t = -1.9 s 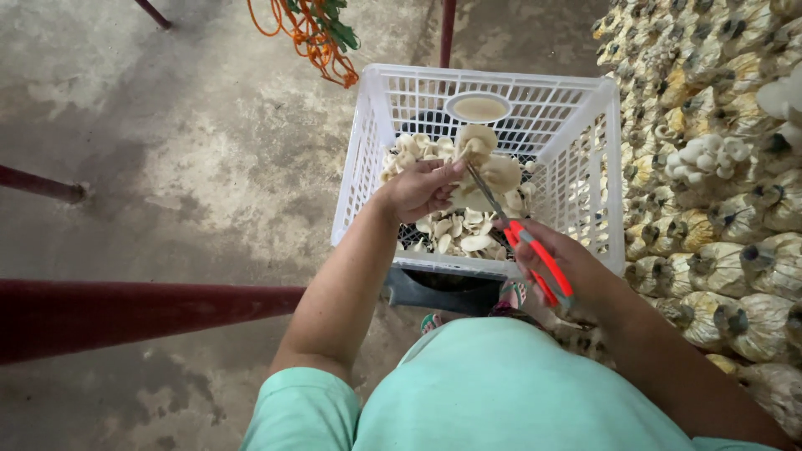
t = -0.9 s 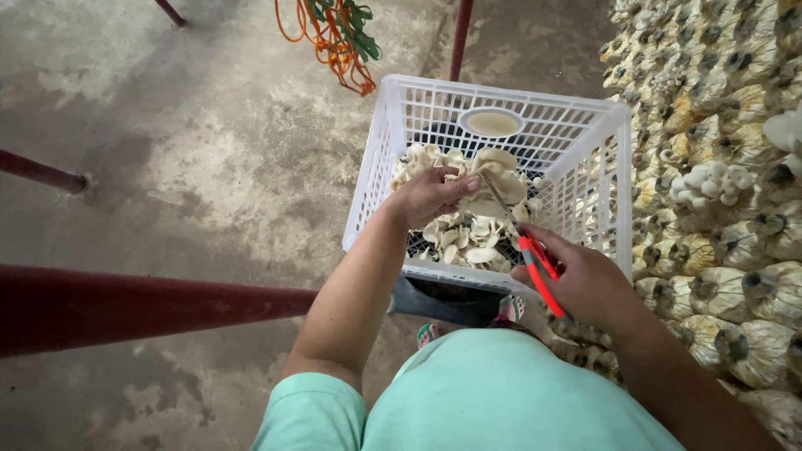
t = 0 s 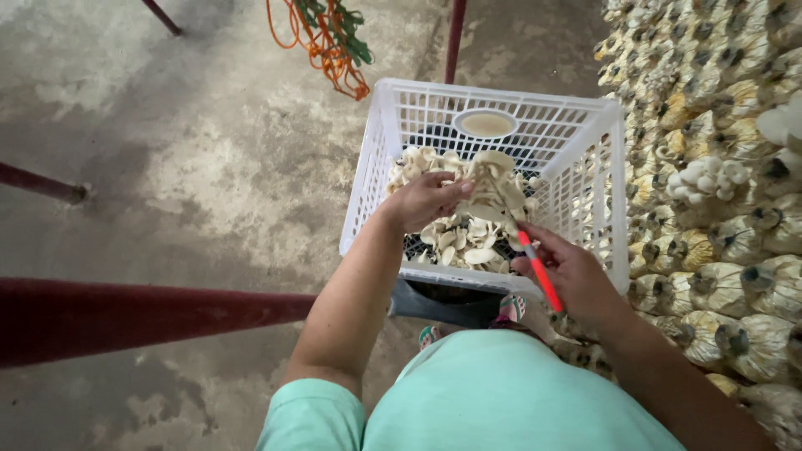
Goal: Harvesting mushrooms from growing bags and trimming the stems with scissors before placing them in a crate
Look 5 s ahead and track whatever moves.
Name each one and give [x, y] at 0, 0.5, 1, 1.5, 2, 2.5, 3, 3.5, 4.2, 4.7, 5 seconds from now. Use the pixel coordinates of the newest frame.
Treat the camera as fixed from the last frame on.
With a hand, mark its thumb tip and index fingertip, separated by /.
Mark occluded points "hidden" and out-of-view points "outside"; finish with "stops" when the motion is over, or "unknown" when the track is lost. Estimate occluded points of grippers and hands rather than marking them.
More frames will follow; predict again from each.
red-handled scissors: [525, 242] [523, 241] [517, 243] [515, 237] [504, 250] [492, 236] [485, 225] [483, 230] [486, 224] stops
oyster mushroom cluster: [490, 184] [480, 169] [484, 173] [484, 173] [465, 146] [460, 141] [460, 137] [460, 144] [459, 139] [457, 133] [455, 130]
left hand: [474, 184]/[458, 189] [461, 170]/[450, 178] [466, 175]/[451, 177] [465, 173]/[452, 178] [434, 145]/[432, 167] [428, 144]/[430, 165] [429, 145]/[430, 167] [437, 149]/[437, 163] [444, 153]/[433, 166] [435, 148]/[435, 159] [433, 144]/[435, 156]
right hand: [519, 270]/[518, 232] [540, 246]/[508, 242] [530, 244]/[500, 251] [532, 241]/[508, 244] [522, 248]/[493, 264] [508, 228]/[474, 257] [513, 214]/[459, 225] [483, 234]/[468, 229] [488, 228]/[473, 221] [484, 235]/[471, 226] [496, 229]/[475, 230]

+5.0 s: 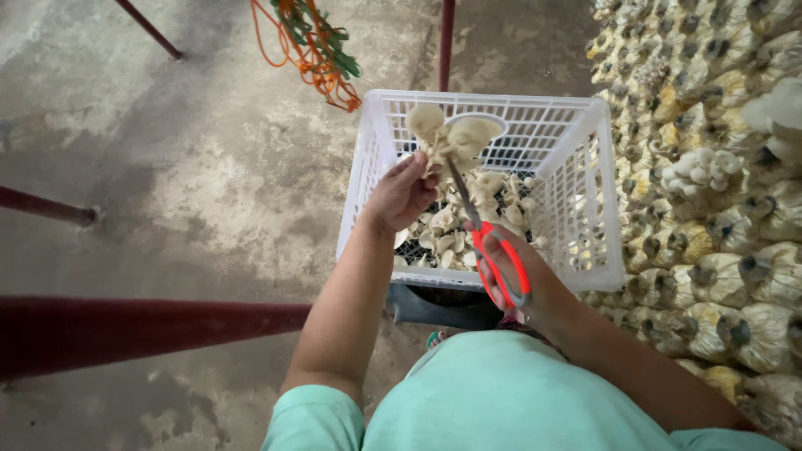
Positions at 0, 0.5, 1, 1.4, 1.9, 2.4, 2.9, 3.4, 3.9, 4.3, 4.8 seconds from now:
red-handled scissors: [480, 229] [480, 231] [475, 235] [481, 237] [484, 243] [486, 246] [491, 239] [548, 207] [559, 199] stops
oyster mushroom cluster: [445, 138] [453, 138] [440, 144] [445, 153] [442, 163] [440, 172] [429, 172] [421, 171] [422, 169] [423, 172] [428, 168]
left hand: [424, 152]/[427, 164] [432, 157]/[441, 163] [426, 157]/[432, 169] [431, 158]/[440, 174] [436, 165]/[444, 179] [430, 176]/[437, 188] [422, 180]/[428, 188] [409, 176]/[422, 184] [410, 175]/[420, 183] [420, 181]/[422, 182] [426, 177]/[430, 177]
right hand: [487, 232]/[468, 234] [493, 230]/[462, 228] [477, 248]/[460, 231] [485, 254]/[469, 235] [497, 241]/[467, 243] [501, 244]/[468, 246] [510, 240]/[474, 242] [568, 215]/[524, 203] [588, 199]/[537, 189] [587, 201]/[538, 190] [582, 210]/[540, 196]

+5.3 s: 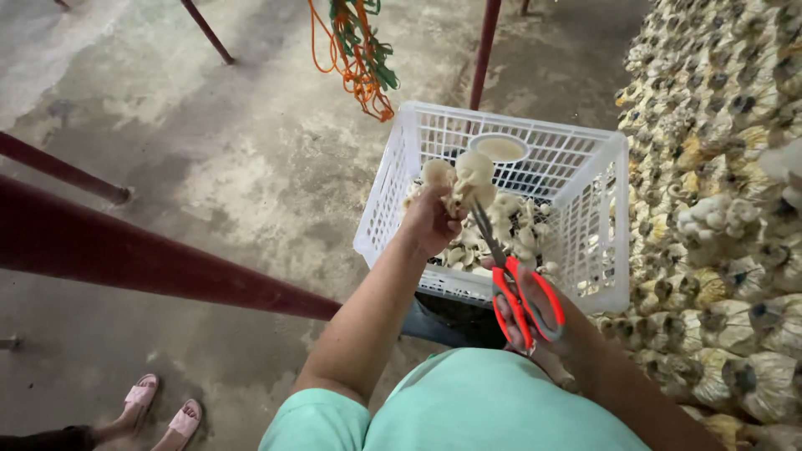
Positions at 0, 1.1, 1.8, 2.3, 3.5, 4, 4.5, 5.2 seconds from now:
red-handled scissors: [504, 267] [485, 252] [482, 262] [492, 259] [492, 265] [493, 259] [501, 267] [501, 265]
left hand: [451, 184]/[454, 200] [456, 185]/[457, 199] [446, 185]/[450, 198] [454, 191]/[451, 197] [462, 198]/[463, 196] [461, 191]/[465, 197] [462, 194]/[457, 199] [452, 187]/[453, 201]
right hand: [521, 254]/[485, 289] [500, 241]/[462, 261] [485, 265]/[467, 262] [492, 269]/[483, 259] [487, 280]/[478, 261] [499, 271]/[476, 261] [507, 279]/[480, 265] [505, 276]/[489, 271]

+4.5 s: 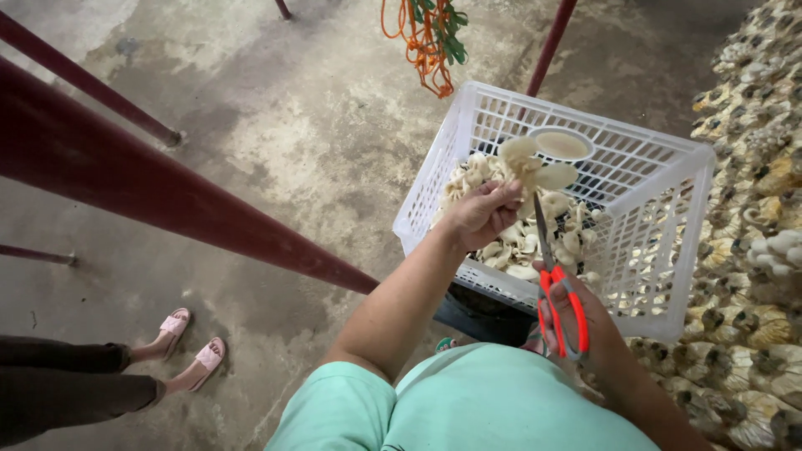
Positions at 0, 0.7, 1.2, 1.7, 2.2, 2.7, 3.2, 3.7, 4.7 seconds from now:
oyster mushroom cluster: [530, 169] [533, 174] [541, 185] [544, 184] [521, 167] [525, 175] [522, 174] [519, 172] [529, 180]
left hand: [518, 187]/[511, 191] [509, 178]/[506, 193] [513, 187]/[510, 200] [518, 184]/[511, 198] [503, 166]/[502, 185] [504, 178]/[506, 195] [499, 173]/[507, 193] [499, 173]/[506, 201] [506, 175]/[509, 196]
right hand: [557, 285]/[527, 265] [552, 281]/[534, 272] [563, 286]/[556, 260] [555, 291]/[554, 263] [566, 281]/[544, 267] [562, 274]/[537, 268] [534, 287]/[526, 257] [547, 284]/[525, 258] [547, 284]/[536, 258]

